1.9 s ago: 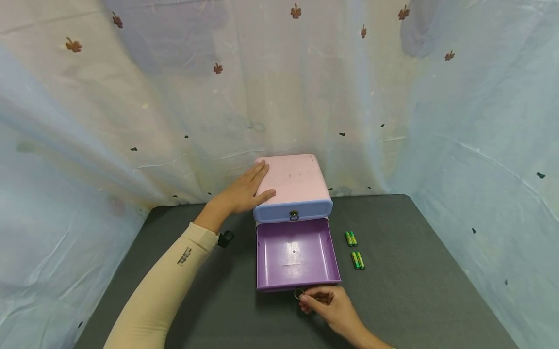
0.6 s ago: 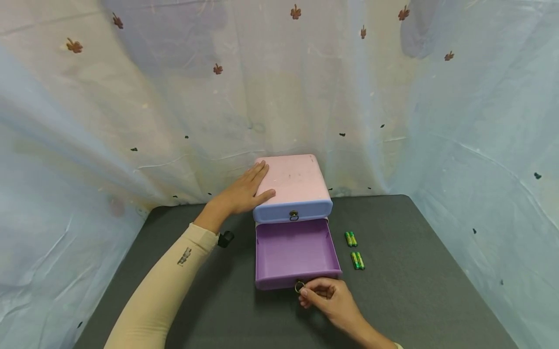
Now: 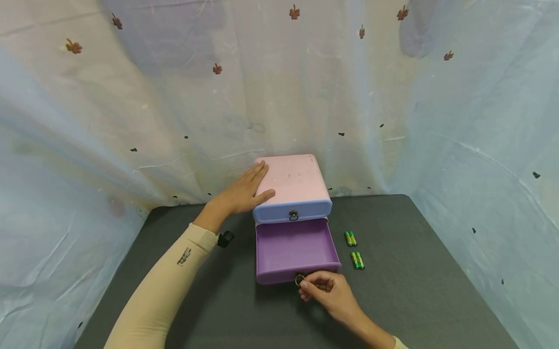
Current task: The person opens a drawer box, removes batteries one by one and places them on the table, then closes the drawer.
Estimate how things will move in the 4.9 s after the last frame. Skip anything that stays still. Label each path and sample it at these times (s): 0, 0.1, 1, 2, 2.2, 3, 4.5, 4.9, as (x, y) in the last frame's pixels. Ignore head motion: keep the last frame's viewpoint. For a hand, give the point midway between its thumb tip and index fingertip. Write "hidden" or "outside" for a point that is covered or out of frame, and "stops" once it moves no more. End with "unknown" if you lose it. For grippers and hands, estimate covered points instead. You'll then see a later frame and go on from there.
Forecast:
purple drawer with ring pull: (296, 252) (296, 251) (294, 245) (293, 239) (293, 239) (292, 236) (291, 230) (291, 229)
right hand: (299, 287) (298, 286) (295, 271) (293, 257) (293, 256) (291, 248) (291, 238) (290, 237)

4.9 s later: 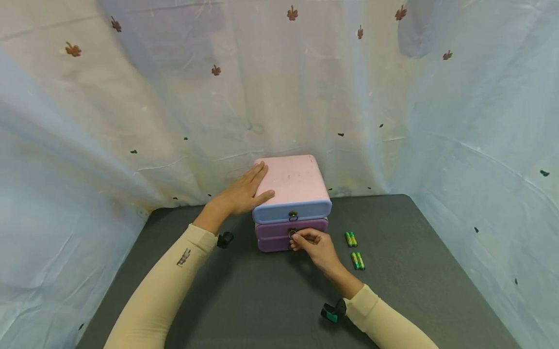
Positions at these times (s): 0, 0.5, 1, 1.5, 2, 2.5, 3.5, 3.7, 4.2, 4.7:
right hand: (290, 238) (290, 237) (290, 235) (290, 237) (292, 241) (293, 247) (296, 250) stops

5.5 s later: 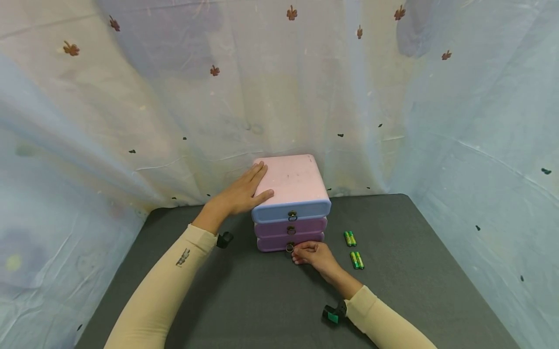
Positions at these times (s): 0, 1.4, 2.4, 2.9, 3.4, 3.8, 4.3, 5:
right hand: (291, 252) (288, 252) (287, 253) (287, 254) (287, 255) (287, 256) (287, 260) (287, 267)

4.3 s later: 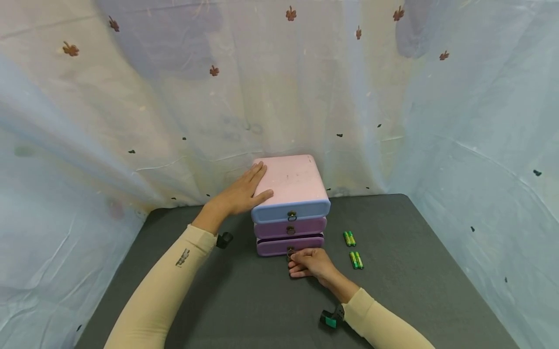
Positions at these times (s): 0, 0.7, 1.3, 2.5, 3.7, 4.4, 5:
purple drawer with ring pull: (290, 245) (290, 248) (291, 251) (292, 258) (293, 265) stops
right hand: (287, 260) (287, 267) (287, 273) (287, 290) (291, 305) (292, 311) (292, 311)

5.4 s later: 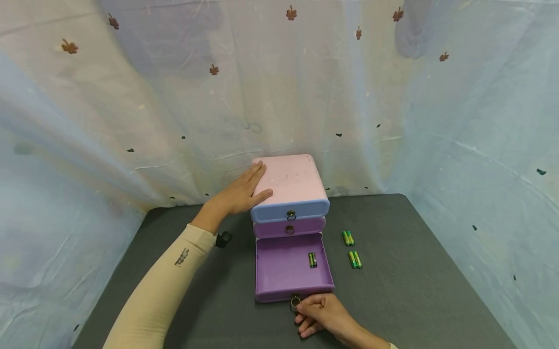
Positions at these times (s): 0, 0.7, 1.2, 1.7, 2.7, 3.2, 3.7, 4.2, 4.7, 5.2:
right hand: (292, 312) (295, 317) (295, 302) (307, 272) (312, 257) (310, 259) (307, 262) stops

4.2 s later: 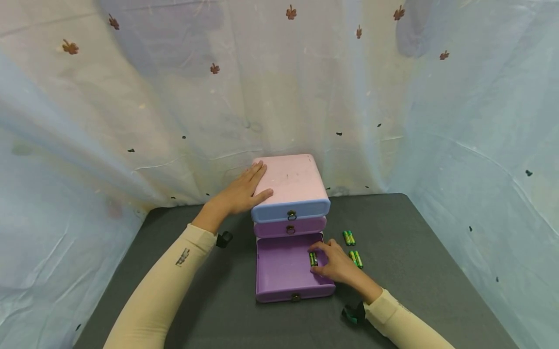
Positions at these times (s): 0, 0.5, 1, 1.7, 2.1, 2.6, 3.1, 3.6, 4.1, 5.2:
green and yellow battery: (312, 259) (312, 259) (312, 259) (312, 259) (313, 257) (315, 257) (319, 255) (329, 258) (340, 264) (361, 276)
right hand: (307, 264) (307, 263) (307, 264) (306, 263) (307, 261) (310, 260) (314, 259) (324, 261) (335, 268) (358, 280)

